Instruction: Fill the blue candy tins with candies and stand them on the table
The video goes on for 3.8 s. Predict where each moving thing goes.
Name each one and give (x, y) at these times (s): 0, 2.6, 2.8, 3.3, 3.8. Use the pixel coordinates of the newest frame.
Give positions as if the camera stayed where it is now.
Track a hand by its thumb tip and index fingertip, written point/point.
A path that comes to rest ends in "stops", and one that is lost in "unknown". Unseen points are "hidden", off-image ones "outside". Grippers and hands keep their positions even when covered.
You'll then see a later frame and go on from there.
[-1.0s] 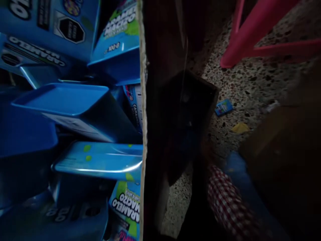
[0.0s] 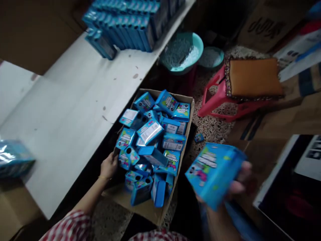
open cardboard box of blue tins: (152, 151) (168, 102) stops
pink stool with brown cushion: (243, 86) (243, 86) (243, 86) (251, 64) (239, 57)
left hand: (117, 156)/(118, 152) (155, 70)/(141, 67) (155, 75)/(142, 73) (155, 71)/(142, 72) (229, 77)/(221, 81)

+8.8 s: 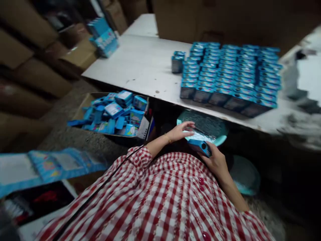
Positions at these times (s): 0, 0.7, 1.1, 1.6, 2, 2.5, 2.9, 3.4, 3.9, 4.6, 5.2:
blue candy tin: (200, 147) (197, 136) (196, 133) (184, 131) (185, 126) (181, 126) (179, 122) (182, 120) (189, 124) (182, 118) (186, 120)
narrow metal scoop: hidden hidden hidden (202, 128) (199, 131) (209, 132) (205, 129) (200, 126) (200, 122) (197, 130) (200, 122)
right hand: (199, 153)/(203, 142) (196, 139)/(205, 129) (196, 135)/(201, 123) (206, 132)/(206, 129) (206, 134)/(205, 136) (219, 134)/(214, 134) unknown

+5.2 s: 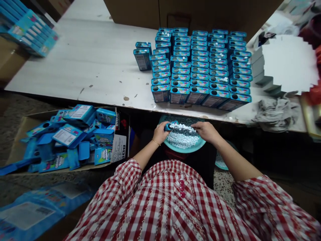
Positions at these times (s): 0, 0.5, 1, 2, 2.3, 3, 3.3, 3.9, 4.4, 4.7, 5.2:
blue candy tin: (168, 127) (172, 128) (162, 124) (173, 128) (175, 129) (161, 124) (165, 126) (172, 129) (142, 116) (141, 87) (139, 79)
narrow metal scoop: (183, 127) (186, 126) (185, 126) (183, 128) (186, 129) (181, 134) (184, 130) (182, 130) (187, 134) (185, 138) (188, 136)
left hand: (170, 130)/(170, 123) (172, 131)/(173, 125) (164, 128)/(160, 122) (173, 131)/(174, 124) (176, 131)/(177, 125) (164, 128)/(159, 122) (166, 130)/(164, 123) (171, 132)/(172, 125) (145, 119)/(138, 112) (143, 88)/(137, 80) (91, 116)/(74, 108)

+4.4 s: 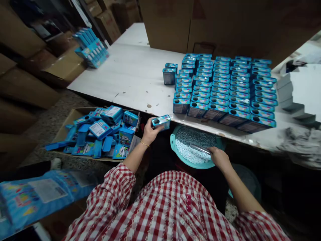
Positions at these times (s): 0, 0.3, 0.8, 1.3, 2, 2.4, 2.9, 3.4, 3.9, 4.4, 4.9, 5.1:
blue candy tin: (161, 123) (164, 98) (164, 92) stops
blue candy tin: hidden hidden (102, 117) (153, 166) (168, 151) (182, 139) (188, 141) (175, 136) (179, 135) (185, 139) (176, 134) (174, 134)
narrow metal scoop: (200, 149) (197, 152) (200, 152) (206, 148) (189, 143) (199, 140) (199, 140) (193, 147) (200, 139) (197, 137) (195, 146) (192, 147)
left hand: (164, 126)/(159, 119) (165, 100)/(161, 92) (119, 116)/(109, 108) (146, 171)/(154, 163) (168, 157)/(166, 148) (183, 144)/(185, 136) (186, 145)/(191, 138) (176, 140)/(173, 133) (178, 139)/(177, 132) (183, 143)/(187, 136) (176, 139)/(173, 132) (175, 138)/(172, 132)
right hand: (213, 153)/(206, 151) (207, 155)/(202, 153) (209, 154)/(205, 153) (217, 152)/(213, 152) (197, 147)/(193, 144) (213, 146)/(206, 143) (210, 141)/(207, 143) (198, 151)/(194, 149) (209, 147)/(203, 143) (207, 140)/(204, 142) (200, 150)/(195, 148) (193, 148)/(189, 145)

